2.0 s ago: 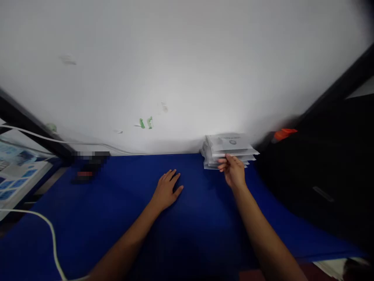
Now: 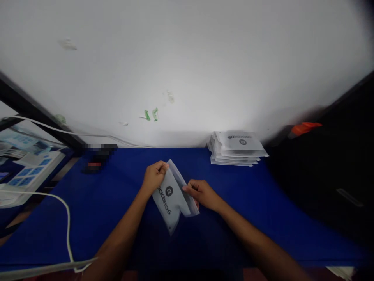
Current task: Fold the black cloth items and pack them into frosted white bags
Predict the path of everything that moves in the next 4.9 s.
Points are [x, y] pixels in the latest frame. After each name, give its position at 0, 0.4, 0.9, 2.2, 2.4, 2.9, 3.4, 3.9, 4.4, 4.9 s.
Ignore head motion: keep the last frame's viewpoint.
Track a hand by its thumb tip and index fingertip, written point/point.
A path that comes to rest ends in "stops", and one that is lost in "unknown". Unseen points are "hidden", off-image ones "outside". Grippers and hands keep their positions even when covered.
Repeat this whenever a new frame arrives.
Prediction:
frosted white zip bag: [173, 197] [170, 191] [177, 199] [176, 158] [175, 160] [187, 156] stops
black cloth: hidden hidden hidden [197, 182] [199, 182] [198, 180] [181, 185] [183, 184] [185, 188] [188, 201]
left hand: [169, 166]/[167, 172] [161, 162]/[160, 168] [171, 166]/[169, 173] [171, 170]/[167, 167] [171, 178]/[168, 177] [180, 173]/[177, 161] [159, 167]/[159, 154] [149, 173]/[156, 158] [174, 201]/[179, 183] [169, 201]/[168, 200]
right hand: [182, 187]/[191, 195] [183, 188]/[190, 196] [190, 183]/[186, 183] [199, 167]/[196, 168] [202, 164]/[197, 168] [205, 163]/[202, 171] [204, 181]/[199, 171] [218, 183]/[209, 177] [215, 195]/[203, 178] [215, 199]/[211, 193]

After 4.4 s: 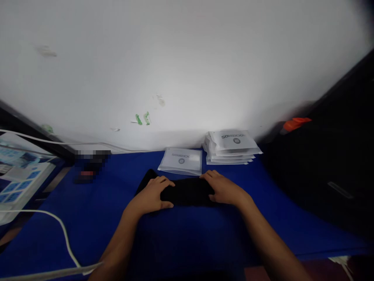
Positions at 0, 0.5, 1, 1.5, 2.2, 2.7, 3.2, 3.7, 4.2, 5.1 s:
frosted white zip bag: [234, 140] [234, 140] [234, 140] [234, 140] [234, 140] [226, 151] [195, 225] [192, 241] [164, 207] [179, 216]
black cloth: [182, 191] [185, 205] [187, 202] [187, 195] [185, 236] stops
left hand: [172, 205]/[175, 187] [166, 206]/[165, 205] [176, 190]/[174, 192] [169, 198]/[172, 197] [159, 222]/[171, 212] [176, 186]/[174, 184] [176, 182]/[173, 190] [188, 197]/[182, 202] [153, 170]/[149, 177] [168, 176]/[166, 183]
right hand: [212, 196]/[199, 179] [213, 200]/[208, 194] [203, 183]/[205, 183] [207, 192]/[205, 190] [216, 161]/[213, 169] [240, 158]/[237, 159] [207, 203]/[210, 207] [185, 194]/[192, 200] [194, 211]/[201, 214] [187, 218]/[183, 208]

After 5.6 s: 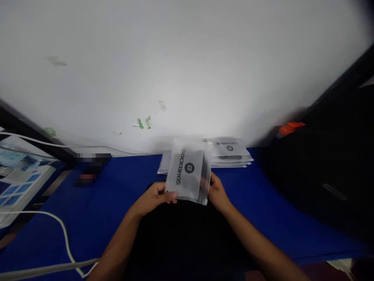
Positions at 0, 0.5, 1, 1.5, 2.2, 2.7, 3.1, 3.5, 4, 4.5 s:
frosted white zip bag: [189, 172] [180, 163] stops
frosted white zip bag: [229, 148] [229, 148] [229, 148] [229, 148] [229, 148] [229, 148] [229, 148] [229, 148] [229, 148] [207, 253]
black cloth: [196, 176] [190, 185] [188, 194] [189, 200] [182, 209] [188, 209] [186, 216] [188, 223] stops
left hand: [176, 193]/[178, 188] [172, 183]/[171, 184] [170, 164]/[164, 167] [170, 184]/[170, 177] [135, 207]/[132, 201] [162, 201]/[169, 199] [166, 208]/[164, 203] [155, 240]/[153, 243] [173, 231]/[172, 201] [181, 197]/[184, 198]
right hand: [198, 177]/[195, 170] [194, 179]/[192, 173] [193, 196]/[190, 194] [209, 188]/[212, 198] [224, 201]/[227, 201] [215, 185]/[212, 186] [206, 197]/[204, 190] [219, 216]/[220, 211] [230, 155]/[231, 160] [209, 218]/[212, 228]

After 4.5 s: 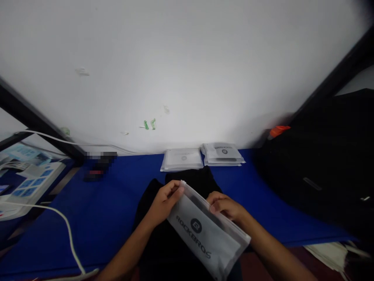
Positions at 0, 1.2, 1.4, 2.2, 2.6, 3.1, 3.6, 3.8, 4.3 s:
frosted white zip bag: [205, 232] [190, 231] [190, 214] [187, 161] [186, 157] [182, 158] stops
black cloth: hidden hidden [198, 209] [199, 198] [200, 203] [196, 203] [190, 206] [183, 209] [189, 210]
left hand: [183, 187]/[185, 189] [180, 187]/[181, 195] [168, 185]/[162, 177] [174, 167]/[170, 172] [173, 155]/[169, 151] [199, 213]/[190, 176] [167, 202]/[171, 195] [137, 199]/[140, 189] [175, 198]/[177, 199]
right hand: [207, 205]/[209, 215] [189, 225]/[181, 212] [189, 206]/[185, 198] [208, 187]/[206, 185] [211, 195]/[208, 194] [206, 190]/[203, 193] [213, 188]/[214, 191] [216, 188]/[216, 189] [227, 209]/[212, 191]

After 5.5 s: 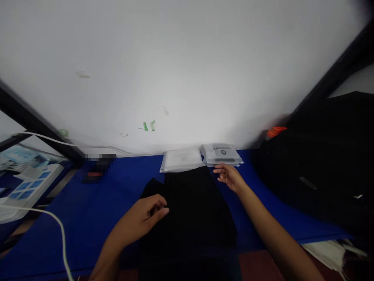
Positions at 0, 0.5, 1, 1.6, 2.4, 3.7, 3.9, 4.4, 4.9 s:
frosted white zip bag: [221, 153] [216, 192] [205, 242] [180, 224] [190, 183] [184, 157] stops
black cloth: hidden hidden hidden hidden [210, 192] [199, 202] [193, 208] [192, 209] [190, 205]
left hand: [167, 209]/[167, 211] [166, 186]/[166, 180] [191, 200]/[187, 214] [165, 184]/[163, 195] [170, 184]/[170, 186] [190, 207]/[187, 189] [164, 203]/[168, 197] [171, 208]/[177, 196] [173, 185]/[171, 190]
right hand: [219, 162]/[218, 167] [228, 180]/[226, 183] [192, 198]/[198, 206] [202, 207]/[194, 207] [211, 184]/[209, 177] [205, 190]/[200, 187] [213, 189]/[208, 187] [220, 204]/[209, 183] [209, 169]/[208, 170]

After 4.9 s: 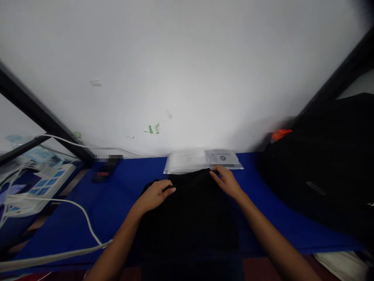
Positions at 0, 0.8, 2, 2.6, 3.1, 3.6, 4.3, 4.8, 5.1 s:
frosted white zip bag: [223, 158] [223, 158] [209, 230] [171, 211] [191, 227] [188, 179] [190, 158] stops
black cloth: [191, 205] [192, 185] [192, 185] [192, 185] [192, 185] [192, 185] hidden hidden hidden
black cloth: hidden hidden hidden hidden hidden [207, 195] [197, 204] [192, 204] [194, 207]
left hand: [176, 186]/[174, 191] [161, 218]/[159, 217] [188, 188]/[188, 194] [155, 178]/[156, 186] [179, 189]/[180, 201] [166, 184]/[162, 184] [178, 156]/[175, 153] [174, 194]/[176, 178] [182, 201]/[180, 197]
right hand: [211, 172]/[210, 172] [216, 200]/[218, 201] [209, 200]/[208, 208] [200, 209]/[208, 221] [191, 227]/[185, 214] [207, 181]/[204, 176] [207, 190]/[201, 189] [209, 188]/[206, 188] [210, 188]/[207, 188]

